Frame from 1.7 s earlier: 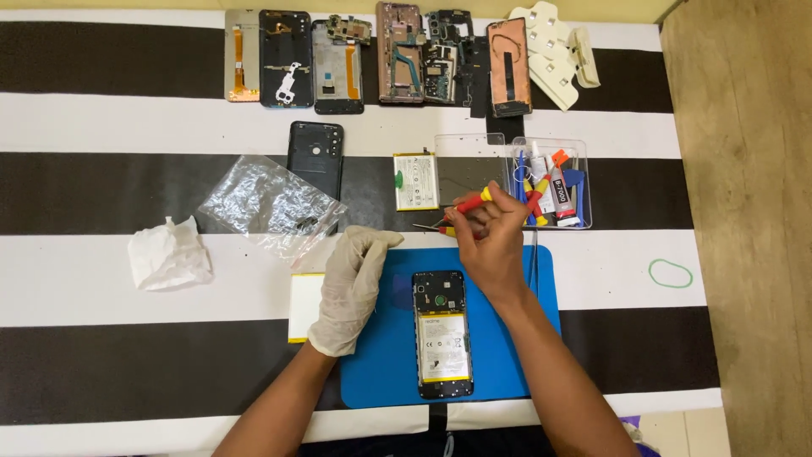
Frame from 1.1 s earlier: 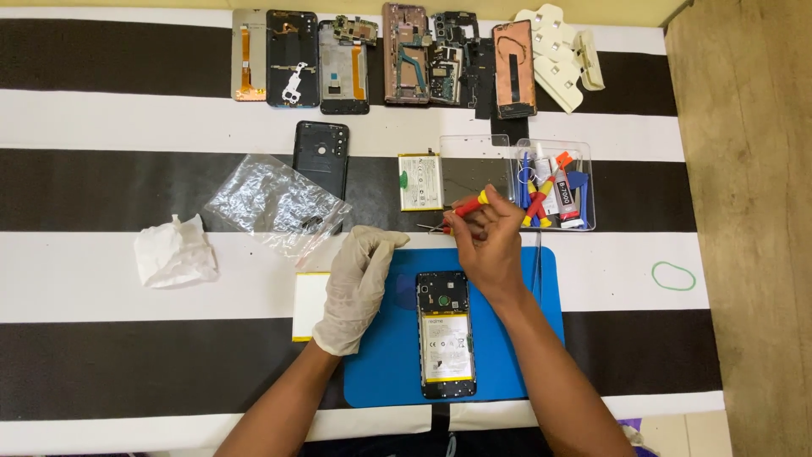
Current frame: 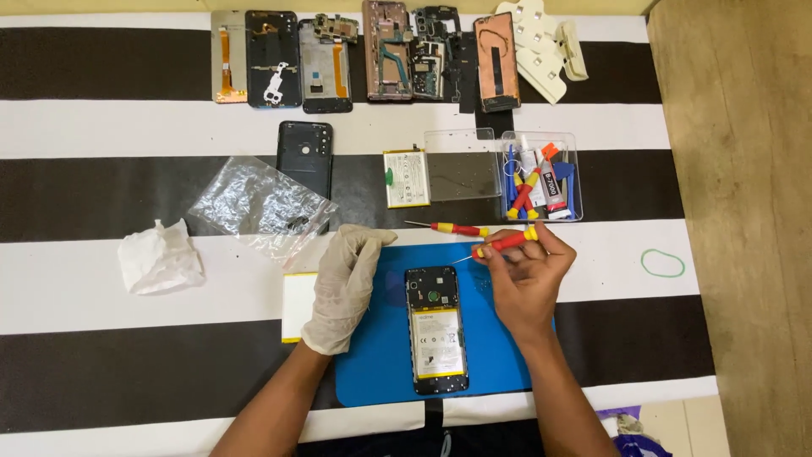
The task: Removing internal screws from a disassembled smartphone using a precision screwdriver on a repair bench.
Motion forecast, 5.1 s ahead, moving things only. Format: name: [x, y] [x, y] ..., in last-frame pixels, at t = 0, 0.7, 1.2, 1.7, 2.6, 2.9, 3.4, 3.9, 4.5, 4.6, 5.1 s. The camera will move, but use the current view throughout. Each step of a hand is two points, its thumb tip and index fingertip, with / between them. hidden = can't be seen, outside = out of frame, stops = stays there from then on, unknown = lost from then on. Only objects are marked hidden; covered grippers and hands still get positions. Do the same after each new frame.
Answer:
red and yellow precision screwdriver: [504, 244] [493, 248] [490, 248] [489, 248] [486, 251] [490, 249] [493, 250] [492, 250] [490, 252] [491, 253] [477, 258]
left hand: [374, 234]/[388, 236] [375, 236]/[387, 237] [376, 237]/[388, 238] [376, 236]/[388, 237] [388, 245]/[396, 243] stops
right hand: [491, 252]/[539, 225] [483, 257]/[527, 230] [481, 258]/[523, 230] [478, 257]/[521, 231] [475, 262]/[516, 236] [481, 257]/[525, 231] [484, 258]/[527, 232] [482, 258]/[525, 233] [481, 261]/[522, 235] [481, 261]/[522, 235] [468, 261]/[502, 236]

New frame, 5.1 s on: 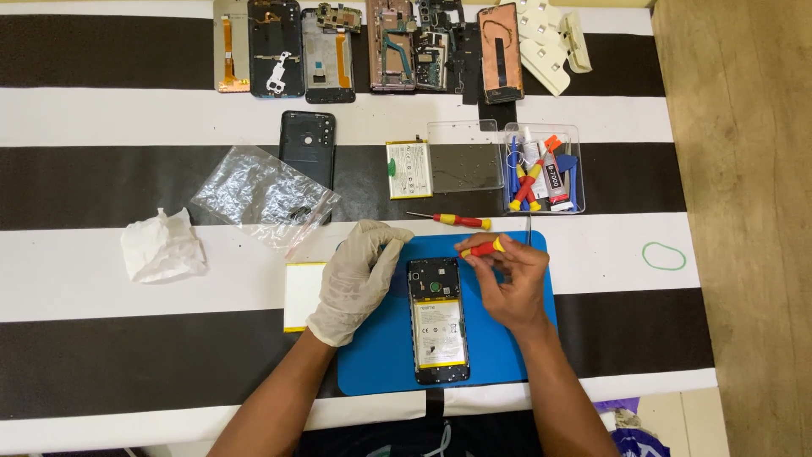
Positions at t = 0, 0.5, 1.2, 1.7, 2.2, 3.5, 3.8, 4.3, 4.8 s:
red and yellow precision screwdriver: [480, 250] [475, 254] [463, 242] [468, 244] [461, 241] stops
right hand: [470, 253]/[504, 227] [469, 255]/[493, 230] [450, 255]/[466, 230] [463, 248]/[477, 224] [446, 250]/[465, 224] [440, 252]/[446, 236] [452, 249]/[465, 230] [449, 248]/[458, 224] [451, 256]/[461, 233]

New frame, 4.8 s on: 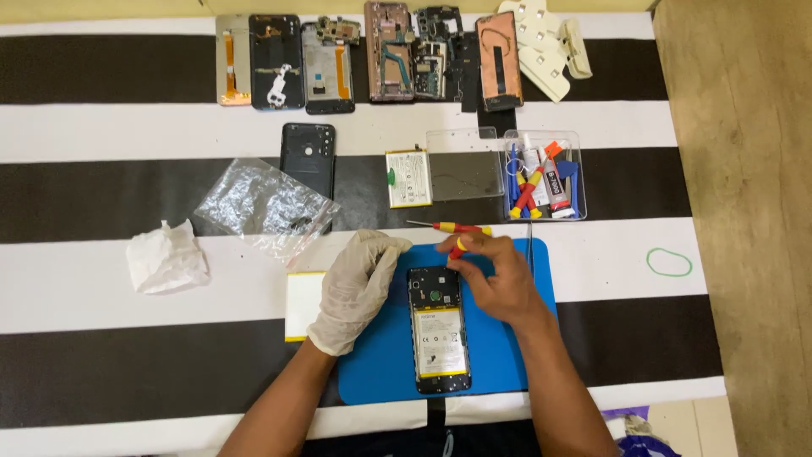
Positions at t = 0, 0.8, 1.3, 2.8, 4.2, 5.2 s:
red and yellow precision screwdriver: [455, 253] [457, 252] [459, 252] [428, 247] [415, 256] [516, 264]
right hand: [449, 265]/[458, 241] [456, 259]/[466, 245] [453, 258]/[471, 245] [424, 255]/[436, 228] [409, 267]/[415, 253] [505, 265]/[547, 252]

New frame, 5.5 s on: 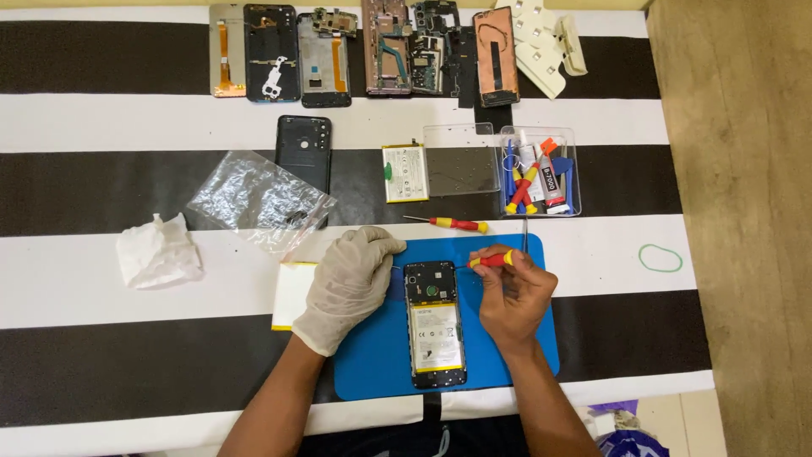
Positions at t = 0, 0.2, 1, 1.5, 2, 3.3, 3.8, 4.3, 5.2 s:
red and yellow precision screwdriver: [491, 260] [490, 260] [470, 257] [466, 254] [502, 263] [479, 291] [475, 294] [480, 299] [552, 271]
right hand: [483, 262]/[514, 250] [483, 262]/[513, 250] [466, 260]/[483, 248] [460, 256]/[475, 242] [483, 266]/[518, 246] [476, 297]/[490, 280] [473, 296]/[475, 289] [475, 307]/[469, 298] [545, 273]/[591, 258]

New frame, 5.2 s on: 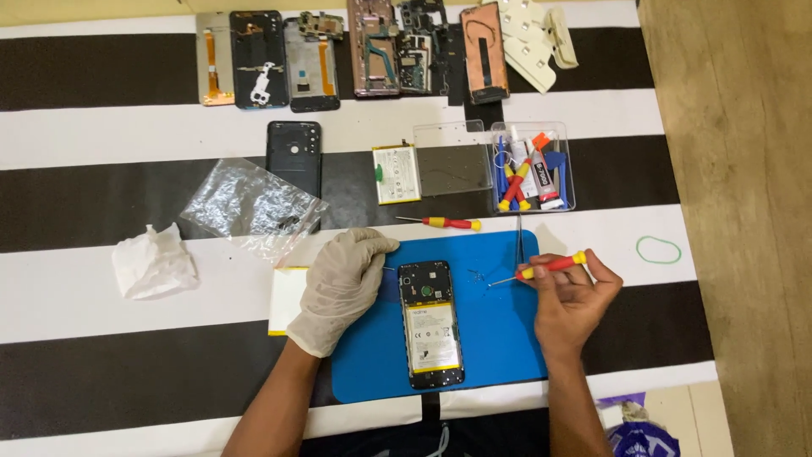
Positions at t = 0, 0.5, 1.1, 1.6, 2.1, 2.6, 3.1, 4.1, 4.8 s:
red and yellow precision screwdriver: [548, 267] [590, 260] [544, 269] [527, 263] [524, 263] [535, 265] [528, 263] [534, 264] [535, 265]
right hand: [540, 269]/[587, 252] [590, 256]/[636, 239] [536, 271]/[581, 248] [519, 265]/[562, 243] [515, 265]/[560, 244] [527, 265]/[573, 248] [520, 265]/[564, 246] [527, 265]/[572, 248] [526, 265]/[573, 249]

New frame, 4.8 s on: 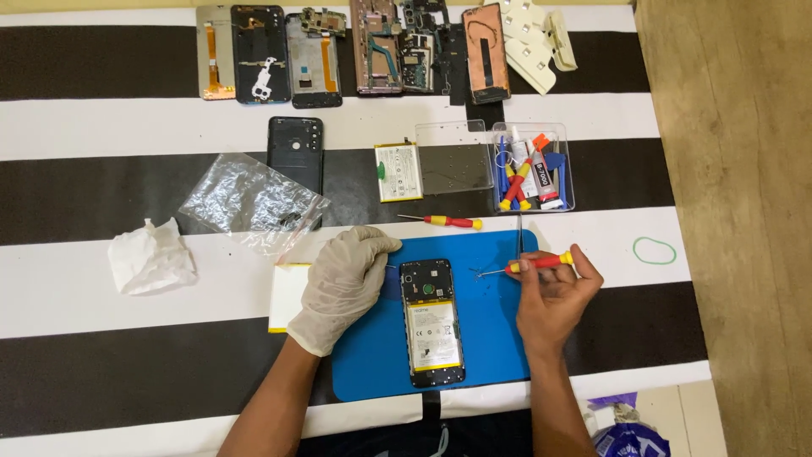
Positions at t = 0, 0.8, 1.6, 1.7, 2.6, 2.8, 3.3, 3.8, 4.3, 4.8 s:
red and yellow precision screwdriver: [535, 264] [539, 262] [535, 262] [536, 262] [530, 258] [512, 257] [491, 249] stops
right hand: [527, 263]/[573, 248] [533, 260]/[578, 245] [528, 262]/[573, 247] [529, 261]/[574, 246] [521, 259]/[567, 240] [505, 258]/[548, 236] [485, 250]/[523, 228] stops

